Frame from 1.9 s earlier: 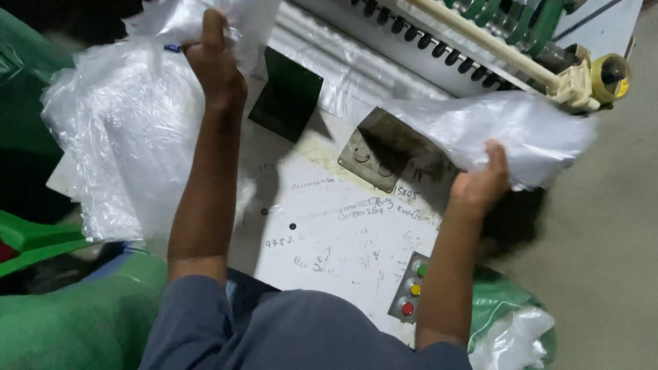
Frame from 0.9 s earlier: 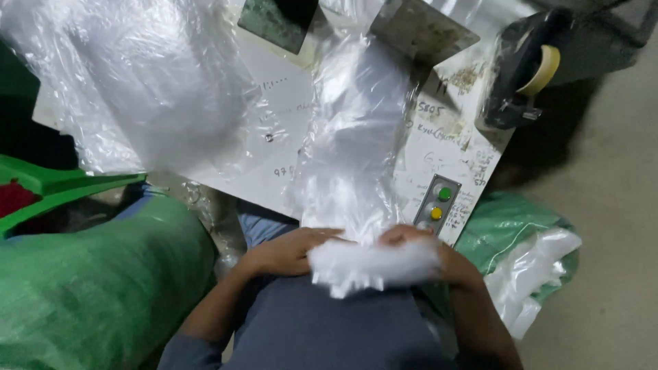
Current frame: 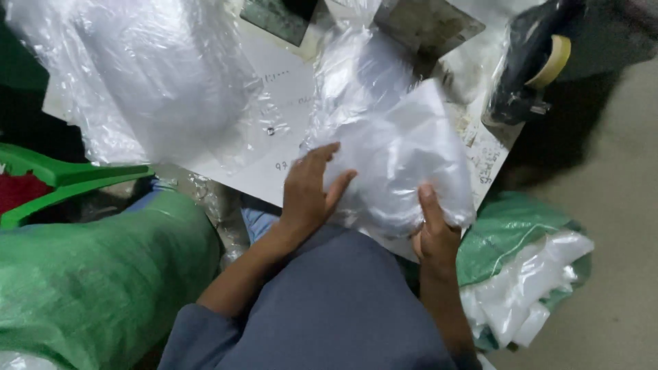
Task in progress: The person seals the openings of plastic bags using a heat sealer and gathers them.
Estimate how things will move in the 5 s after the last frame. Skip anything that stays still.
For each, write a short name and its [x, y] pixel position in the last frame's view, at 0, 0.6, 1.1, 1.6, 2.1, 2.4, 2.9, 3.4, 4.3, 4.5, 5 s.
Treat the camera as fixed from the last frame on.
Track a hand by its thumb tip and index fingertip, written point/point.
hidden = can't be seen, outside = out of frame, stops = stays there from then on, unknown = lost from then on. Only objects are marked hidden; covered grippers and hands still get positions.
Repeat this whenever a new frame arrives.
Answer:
stack of clear plastic bags: [360, 87] [360, 87] [360, 87] [360, 87] [360, 87] [360, 87] [360, 87] [360, 87] [366, 127] [378, 137] [373, 194]
stack of clear plastic bags: [406, 164] [384, 188] [424, 167] [431, 174] [408, 179] [348, 176] [440, 182] [351, 181] [358, 202] [358, 202] hidden
single clear plastic bag: hidden hidden hidden [239, 119] [265, 136] [293, 136] [348, 174] [347, 170] [358, 202] [358, 202] hidden
left hand: [355, 175]/[337, 143] [381, 187]/[377, 170] [343, 327]/[369, 323] [255, 133]/[253, 138] [277, 139]/[276, 140] [310, 147]/[308, 159] [333, 139]/[335, 144] [371, 188]/[370, 185] [338, 112]/[325, 113] [360, 143]/[350, 140] [340, 218]/[301, 225]
right hand: [417, 189]/[428, 172] [368, 207]/[380, 179] [401, 180]/[399, 169] [407, 184]/[419, 173] [382, 195]/[403, 182] [339, 196]/[353, 177] [386, 204]/[381, 189] [383, 185]/[376, 166] [401, 139]/[431, 126] [451, 135]/[430, 116] [417, 211]/[416, 180]

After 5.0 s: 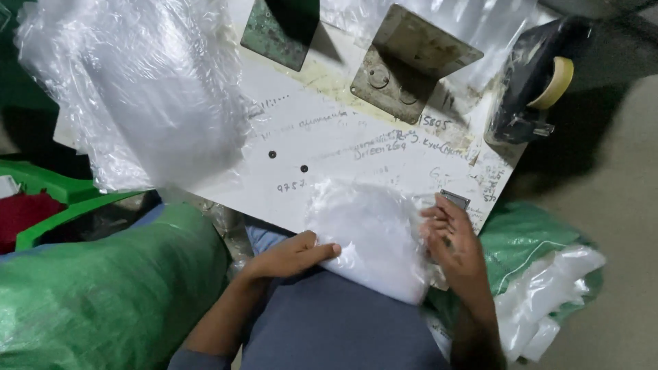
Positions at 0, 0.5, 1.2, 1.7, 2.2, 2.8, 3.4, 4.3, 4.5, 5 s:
stack of clear plastic bags: [370, 238] [371, 238] [402, 181] [373, 173] [355, 183] [356, 182] [352, 197] [394, 195] [404, 195] [390, 200]
stack of clear plastic bags: hidden hidden [366, 227] [343, 196] [360, 196] [357, 192] [357, 208] [389, 201] [396, 199] [381, 202]
single clear plastic bag: hidden hidden [366, 227] [343, 196] [360, 196] [360, 189] [357, 208] [389, 201] [396, 199] [381, 202]
single clear plastic bag: hidden hidden hidden hidden hidden hidden hidden [170, 120] [181, 120] [182, 131]
left hand: [341, 249]/[302, 257] [345, 232]/[332, 202] [366, 226]/[349, 187] [339, 192]/[327, 175] [345, 207]/[340, 175] [347, 197]/[329, 166] [347, 202]/[331, 153] [209, 164]/[204, 171] [219, 170]/[206, 172] [228, 175]/[219, 184]
right hand: [419, 239]/[418, 207] [372, 238]/[363, 223] [414, 208]/[425, 195] [391, 173]/[403, 157] [384, 169]/[406, 145] [349, 194]/[365, 167] [357, 202]/[379, 188] [422, 219]/[429, 206] [423, 219]/[428, 208] [404, 222]/[403, 213]

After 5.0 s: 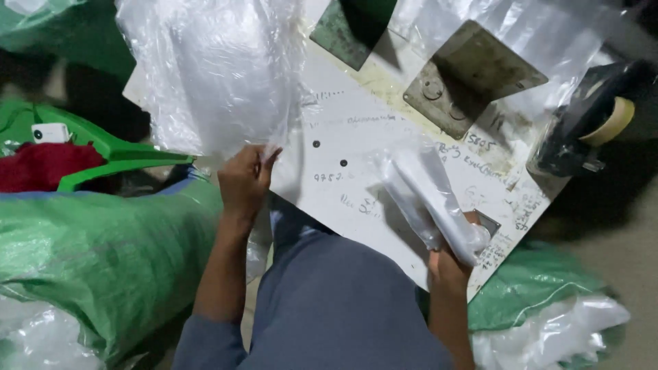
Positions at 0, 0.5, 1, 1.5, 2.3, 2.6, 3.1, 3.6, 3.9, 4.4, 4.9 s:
stack of clear plastic bags: [432, 200] [408, 207] [406, 169] [415, 187] [405, 216] [398, 207] [398, 224] [417, 228] [430, 169] [411, 175] [436, 230]
stack of clear plastic bags: [414, 206] [393, 219] [393, 174] [401, 195] hidden hidden hidden hidden hidden hidden hidden
single clear plastic bag: [414, 206] [393, 219] hidden hidden hidden hidden hidden hidden hidden hidden hidden
single clear plastic bag: [247, 103] [341, 179] [402, 163] [419, 193] [409, 208] [398, 207] [398, 224] [417, 228] [430, 169] [411, 175] [436, 230]
left hand: [279, 152]/[268, 159] [364, 179]/[364, 181] [436, 221]/[439, 213] [461, 240]/[472, 230] [415, 195]/[415, 183] [405, 177]/[403, 170] [411, 190]/[406, 186] [422, 206]/[417, 196] [432, 224]/[424, 224] [421, 219]/[412, 219] [438, 205]/[428, 195]
right hand: [436, 228]/[437, 219] [421, 219]/[417, 215] [411, 221]/[432, 204] [459, 203]/[456, 192] [418, 209]/[469, 168] [403, 200]/[436, 171] [418, 200]/[426, 188] [462, 202]/[469, 182] [616, 147]/[597, 156] [526, 196]/[517, 208] [452, 211]/[452, 234]

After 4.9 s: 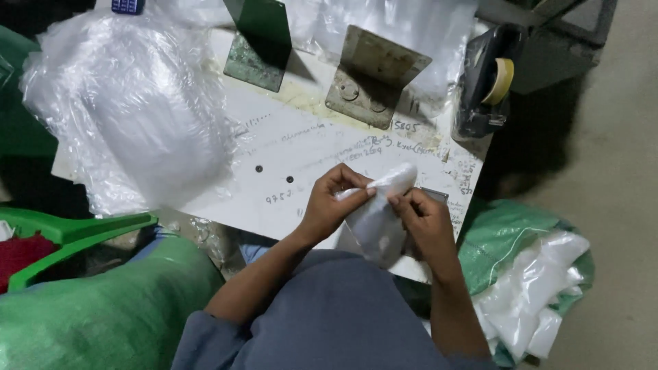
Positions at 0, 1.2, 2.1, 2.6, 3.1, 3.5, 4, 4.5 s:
stack of clear plastic bags: [377, 216] [529, 274] [524, 278] [524, 278] [524, 278] hidden hidden hidden
single clear plastic bag: [377, 216] [529, 274] [524, 278] [524, 278] [524, 278] hidden hidden hidden
stack of clear plastic bags: hidden hidden [393, 15] [393, 15] [393, 15] [393, 15] [393, 15] [553, 18]
left hand: [373, 192]/[362, 187] [346, 182]/[347, 177] [342, 176]/[344, 170] [345, 174]/[346, 170] [317, 136]/[321, 133] outside/[206, 24] outside [206, 35]/[204, 51]
right hand: [388, 195]/[397, 216] [504, 254]/[514, 252] [348, 183]/[344, 175] [351, 180]/[347, 177] [364, 166]/[367, 154] [458, 89]/[454, 84] [428, 46]/[431, 51] [562, 56]/[579, 50]

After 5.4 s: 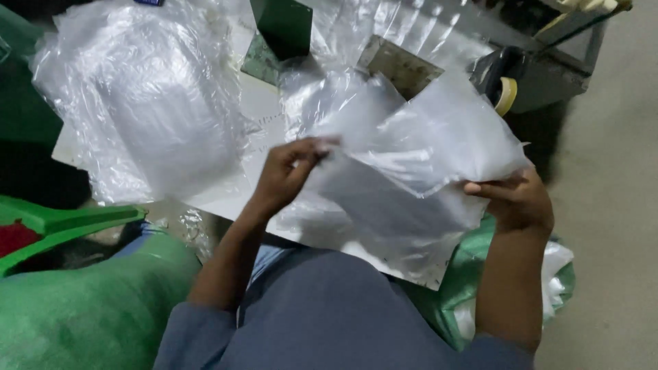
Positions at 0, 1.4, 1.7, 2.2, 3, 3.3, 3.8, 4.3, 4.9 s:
stack of clear plastic bags: [422, 164] [380, 270] [377, 232] [365, 180] [410, 181] [368, 205] [394, 262] [387, 219] [349, 217]
single clear plastic bag: hidden hidden hidden hidden hidden hidden [177, 143] [227, 144] [335, 168]
left hand: [322, 151]/[333, 144] [359, 265]/[335, 254] [356, 235]/[345, 203] [372, 173]/[359, 172] [336, 333]/[371, 314] [358, 211]/[356, 188] [207, 178]/[207, 183] [267, 167]/[260, 165] [342, 178]/[343, 180]
right hand: [472, 197]/[479, 160] [385, 263]/[363, 261] [411, 246]/[389, 227] [379, 214]/[391, 182] [398, 200]/[418, 179] [361, 231]/[376, 205] [395, 266]/[382, 245] [377, 229]/[377, 218] [353, 221]/[355, 217]

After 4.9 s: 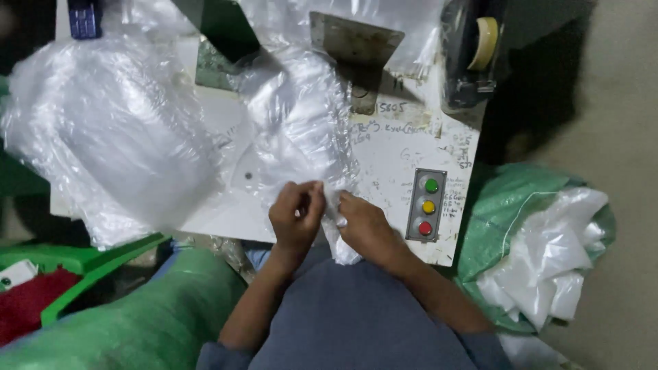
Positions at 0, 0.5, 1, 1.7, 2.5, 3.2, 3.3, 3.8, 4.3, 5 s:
stack of clear plastic bags: [298, 113] [298, 113] [298, 113] [343, 216] [347, 234] [385, 151] [411, 137] [344, 201] [352, 193] [353, 196]
stack of clear plastic bags: [334, 216] [316, 161] [346, 217] hidden hidden [345, 224] [350, 211] [346, 215] [352, 206] [352, 216]
single clear plastic bag: [308, 170] [313, 155] [349, 217] hidden hidden [345, 224] [350, 211] [346, 215] [352, 206] [353, 215]
left hand: [311, 182]/[313, 183] [361, 200]/[361, 188] [277, 170]/[258, 158] [318, 268]/[313, 247] [318, 232]/[297, 208] [325, 227]/[308, 197] [322, 216]/[315, 211] [338, 205]/[331, 178] [344, 210]/[332, 176] [239, 210]/[234, 209]
right hand: [335, 221]/[338, 216] [354, 203]/[339, 184] [396, 181]/[397, 172] [380, 253]/[374, 234] [381, 247]/[367, 231] [389, 186]/[394, 170] [412, 174]/[420, 159] [361, 212]/[372, 194] [364, 187]/[388, 162] [370, 219]/[373, 202]

